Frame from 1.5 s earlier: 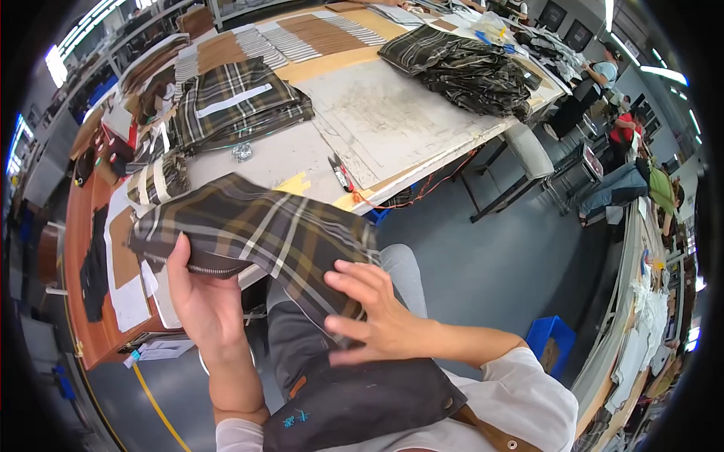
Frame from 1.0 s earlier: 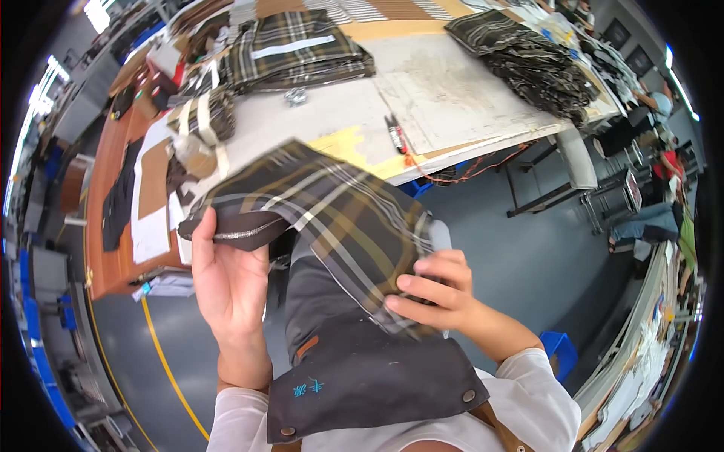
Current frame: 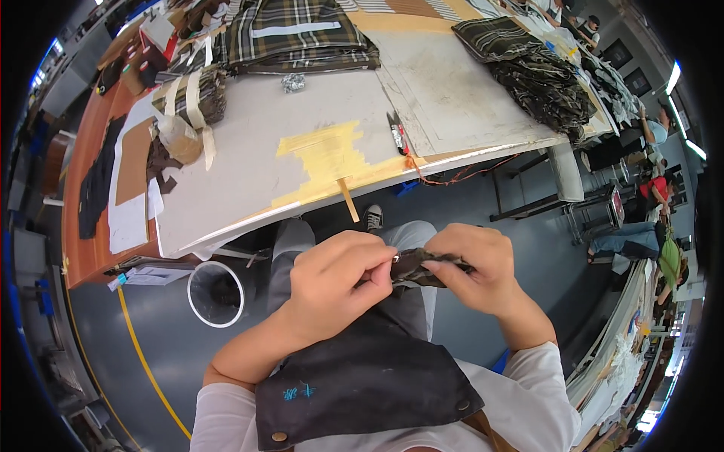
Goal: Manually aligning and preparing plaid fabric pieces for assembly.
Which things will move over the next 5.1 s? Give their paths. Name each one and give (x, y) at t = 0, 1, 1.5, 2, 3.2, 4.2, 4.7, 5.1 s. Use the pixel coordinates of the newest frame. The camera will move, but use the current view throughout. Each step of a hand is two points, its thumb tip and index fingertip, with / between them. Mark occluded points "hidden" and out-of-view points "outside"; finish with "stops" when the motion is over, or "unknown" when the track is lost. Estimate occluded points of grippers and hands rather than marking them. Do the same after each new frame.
plaid zippered fabric pouch: (421, 269) (367, 263) (363, 276) (360, 260) stops
left hand: (384, 262)/(390, 248) (362, 275)/(365, 260) (351, 306)/(367, 293) (354, 255)/(369, 250) (353, 245)/(369, 244) (355, 236)/(365, 237) stops
right hand: (424, 266)/(428, 252) (387, 265)/(391, 248) (389, 288)/(373, 278) (376, 252)/(372, 241) (373, 240)/(376, 242) (377, 226)/(379, 230) stops

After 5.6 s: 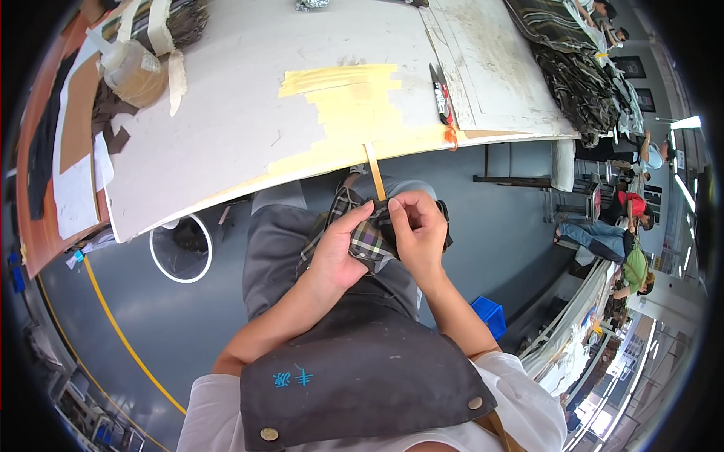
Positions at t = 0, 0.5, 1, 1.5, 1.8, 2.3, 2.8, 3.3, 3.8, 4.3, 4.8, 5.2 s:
left hand: (362, 201)/(376, 201) (371, 184)/(372, 185) (359, 196)/(355, 187) (367, 192)/(368, 193) (365, 192)/(364, 194) (359, 188)/(357, 189) (362, 184)/(362, 188) (361, 183)/(365, 186) (363, 185)/(364, 186) (367, 178)/(363, 182) (366, 175)/(361, 175) (353, 183)/(350, 177)
right hand: (395, 201)/(397, 203) (386, 219)/(394, 212) (382, 195)/(387, 185) (378, 194)/(378, 184) (375, 193)/(377, 183) (372, 185)/(376, 179) (370, 178)/(374, 176) (372, 175)/(375, 176) (373, 174)/(374, 172) stops

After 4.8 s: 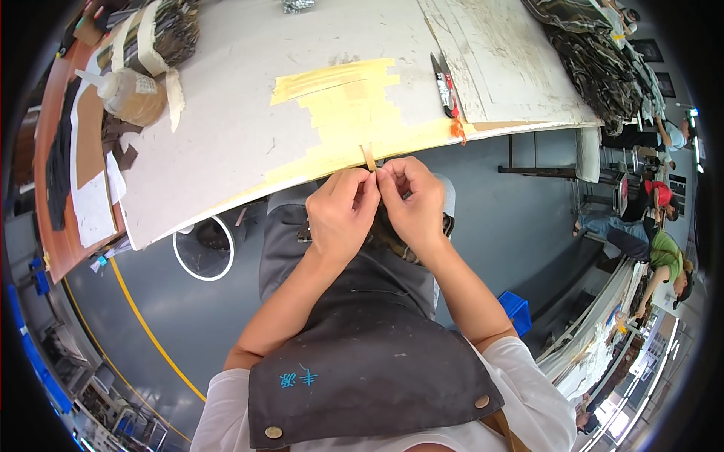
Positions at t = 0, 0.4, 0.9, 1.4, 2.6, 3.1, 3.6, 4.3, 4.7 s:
plaid zippered fabric pouch: (385, 235) (379, 224) (379, 229) (381, 230) (401, 323) (403, 330) (433, 304) (451, 310) (402, 285)
left hand: (369, 176)/(364, 175) (358, 184)/(356, 177) (366, 181)/(366, 183) (361, 192)/(357, 195) (363, 310)/(378, 294) (376, 304)/(392, 291) (382, 322)/(389, 294) (436, 315)/(451, 295) (392, 292)/(406, 283)
right hand: (379, 173)/(383, 174) (383, 172)/(383, 176) (380, 202)/(385, 182) (380, 193)/(386, 184) (386, 323)/(387, 306) (380, 326)/(384, 310) (479, 319)/(489, 308) (474, 322)/(489, 295) (446, 285)/(448, 278)

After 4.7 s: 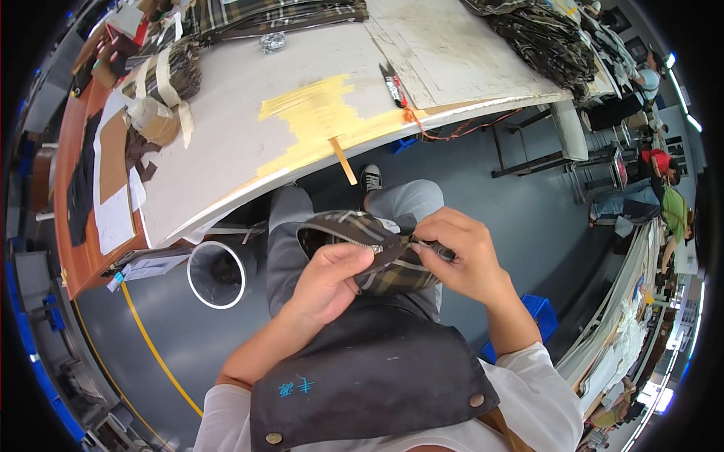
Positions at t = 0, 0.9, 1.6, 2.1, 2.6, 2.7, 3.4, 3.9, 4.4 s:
plaid zippered fabric pouch: (379, 251) (362, 239) (360, 232) (357, 220) (360, 218) (359, 220) (366, 217) (368, 218) (372, 218)
left hand: (370, 256)/(384, 250) (349, 217)/(373, 215) (340, 207)/(361, 207) (336, 192)/(355, 190) (345, 178)/(350, 174) (346, 175)/(350, 173) (345, 187)/(345, 186) (350, 186)/(346, 183) (352, 185)/(347, 181)
right hand: (423, 248)/(421, 237) (377, 216)/(373, 209) (371, 205)/(371, 206) (369, 193)/(370, 193) (369, 209)/(374, 203) (367, 204)/(372, 199) (359, 188)/(360, 182) (360, 183)/(359, 183) (362, 182)/(359, 182)

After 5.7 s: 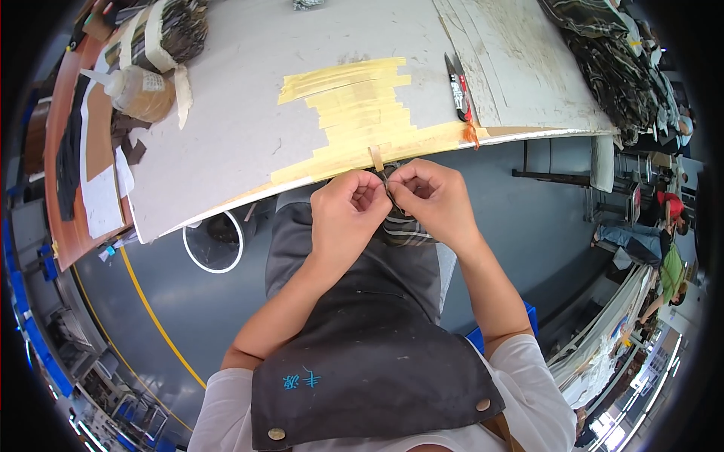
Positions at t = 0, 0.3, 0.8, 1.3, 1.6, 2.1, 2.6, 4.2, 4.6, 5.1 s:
plaid zippered fabric pouch: (399, 224) (400, 227) (400, 225) (404, 222) (403, 222) (393, 213) (395, 211) (390, 225) (361, 254) (345, 266)
left hand: (379, 190)/(379, 188) (376, 184)/(375, 183) (379, 184)/(378, 185) (378, 183)/(381, 182) (380, 183)/(382, 181) (367, 189)/(360, 177) (376, 185)/(372, 184) (366, 228)/(380, 224) (354, 325)/(390, 286) (325, 331)/(386, 300)
right hand: (395, 185)/(394, 185) (394, 186)/(394, 185) (391, 178)/(396, 172) (397, 182)/(395, 170) (396, 189)/(396, 174) (395, 181)/(398, 182) (391, 178)/(396, 177) (395, 222)/(399, 203) (401, 324)/(401, 306) (380, 343)/(385, 322)

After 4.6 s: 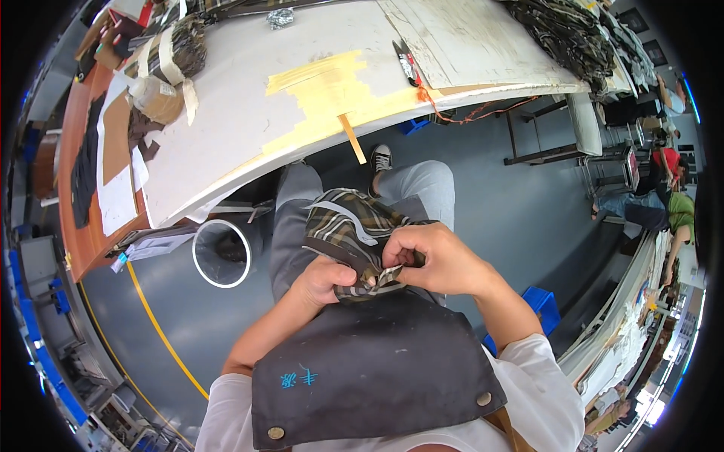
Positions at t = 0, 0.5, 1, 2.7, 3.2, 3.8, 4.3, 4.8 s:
plaid zippered fabric pouch: (356, 240) (341, 251) (352, 258) outside stops
plaid zippered fabric pouch: hidden hidden hidden outside (580, 71) (430, 182) (408, 228) (386, 218)
left hand: (343, 277)/(376, 243) (309, 272)/(370, 247) (328, 250)/(364, 219) (333, 11)/outside (462, 63)/(488, 33) (397, 184)/(400, 157) (323, 225)/(321, 220) (362, 217)/(351, 204)
right hand: (392, 279)/(389, 258) (361, 275)/(361, 248) (352, 282)/(355, 234) outside (578, 30)/(563, 20) (465, 166)/(472, 151) (449, 230)/(461, 217) (408, 224)/(410, 209)

